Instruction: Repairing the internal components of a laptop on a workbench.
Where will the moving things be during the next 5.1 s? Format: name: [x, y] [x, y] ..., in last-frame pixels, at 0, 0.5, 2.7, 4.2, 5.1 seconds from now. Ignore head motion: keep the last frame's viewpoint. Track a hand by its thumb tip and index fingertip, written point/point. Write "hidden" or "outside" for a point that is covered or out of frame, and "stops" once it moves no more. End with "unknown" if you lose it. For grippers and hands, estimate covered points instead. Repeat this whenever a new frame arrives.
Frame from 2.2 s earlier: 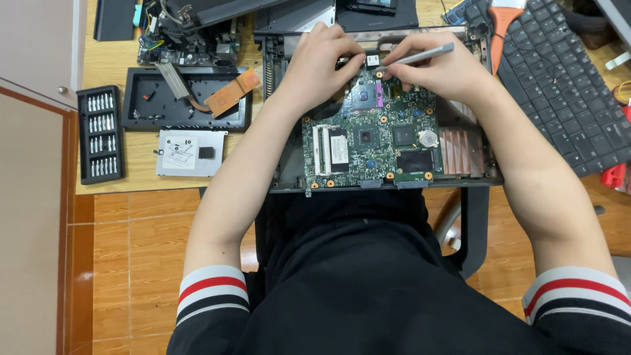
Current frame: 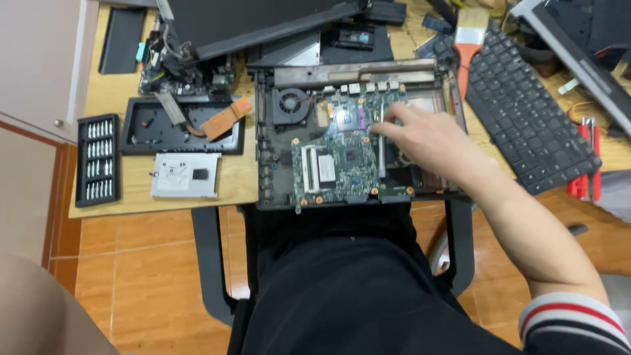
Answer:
silver precision screwdriver: [382, 146] [407, 133] [455, 144] [430, 114] [422, 124]
right hand: [401, 140]/[376, 127] [417, 124]/[397, 113] [426, 140]/[431, 125] [403, 131]/[401, 123] [396, 130]/[397, 132]

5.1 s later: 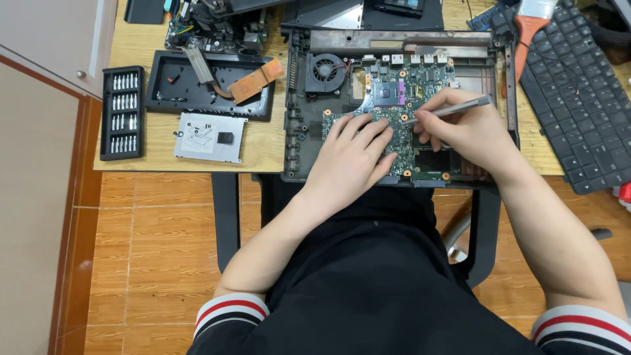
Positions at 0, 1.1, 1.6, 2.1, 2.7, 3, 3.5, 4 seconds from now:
left hand: [394, 156]/[388, 130] [390, 158]/[397, 137] stops

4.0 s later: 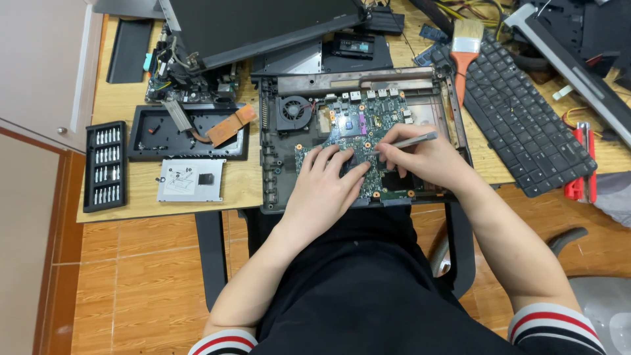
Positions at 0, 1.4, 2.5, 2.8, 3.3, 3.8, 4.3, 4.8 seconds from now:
silver precision screwdriver: [404, 143] [425, 140] [403, 129] [403, 130] [412, 126] [423, 111] [426, 113] [420, 116]
left hand: [361, 184]/[365, 164] [359, 182]/[363, 163] [357, 184]/[362, 164] [357, 184]/[361, 164] [357, 184]/[360, 164] [384, 284]/[407, 267] outside outside
right hand: [380, 150]/[381, 154] [403, 143]/[402, 147] [384, 137]/[382, 137] [384, 137]/[382, 137] [393, 134]/[387, 131] [405, 114]/[399, 113] [406, 118]/[402, 114] [399, 124]/[395, 119]

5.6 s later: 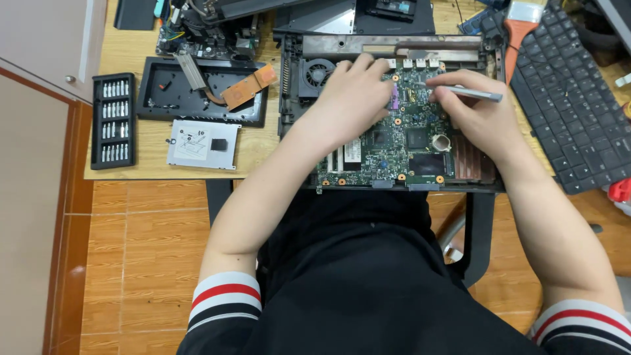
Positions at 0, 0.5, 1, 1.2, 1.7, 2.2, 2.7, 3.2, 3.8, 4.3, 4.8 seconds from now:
silver precision screwdriver: [461, 92] [445, 93] [450, 89] [448, 88] [448, 87] [421, 62] [422, 57] [418, 45] stops
left hand: [385, 116]/[385, 91] [377, 116]/[385, 95] [376, 113]/[386, 96] [377, 114]/[386, 97] [377, 111]/[387, 97] [382, 110]/[385, 92] [433, 65]/[446, 40] [435, 52]/[408, 45] [440, 63]/[402, 48] [433, 62]/[423, 58] [427, 60]/[429, 49]
right hand: [438, 94]/[429, 85] [424, 96]/[421, 94] [427, 92]/[423, 92] [425, 90]/[422, 92] [424, 87]/[425, 91] [403, 82]/[408, 79] [403, 87]/[404, 78] [406, 81]/[409, 73] [412, 76]/[424, 63] [403, 78]/[416, 69] [404, 70]/[416, 59]

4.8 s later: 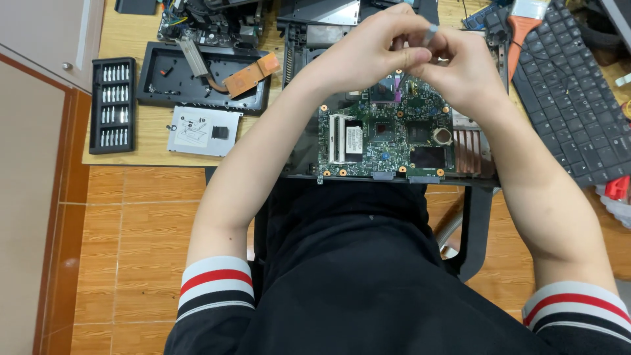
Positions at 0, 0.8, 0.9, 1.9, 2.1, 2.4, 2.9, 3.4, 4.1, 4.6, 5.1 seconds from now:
silver precision screwdriver: [424, 41] [414, 61] [417, 60] [504, 52] [487, 67] [468, 66] [461, 74] [450, 79] stops
left hand: [428, 56]/[430, 45] [395, 109]/[399, 72] [398, 99]/[400, 63] [388, 106]/[392, 78] [389, 107]/[391, 76] [390, 105]/[391, 75] [383, 105]/[393, 85] [385, 104]/[385, 78] [368, 92]/[368, 84] [361, 88]/[361, 82] [363, 89]/[361, 83]
right hand: [405, 65]/[417, 55] [404, 75]/[407, 66] [406, 76]/[407, 67] [491, 49]/[494, 52] [471, 67]/[463, 64] [455, 66]/[446, 69] [449, 75]/[439, 74] [438, 83]/[428, 78] stops

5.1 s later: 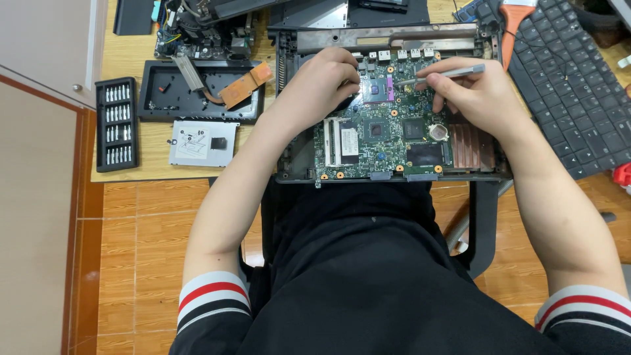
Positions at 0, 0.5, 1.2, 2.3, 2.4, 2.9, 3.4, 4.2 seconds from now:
left hand: [356, 88]/[354, 82] [371, 105]/[371, 84] [370, 106]/[373, 90] stops

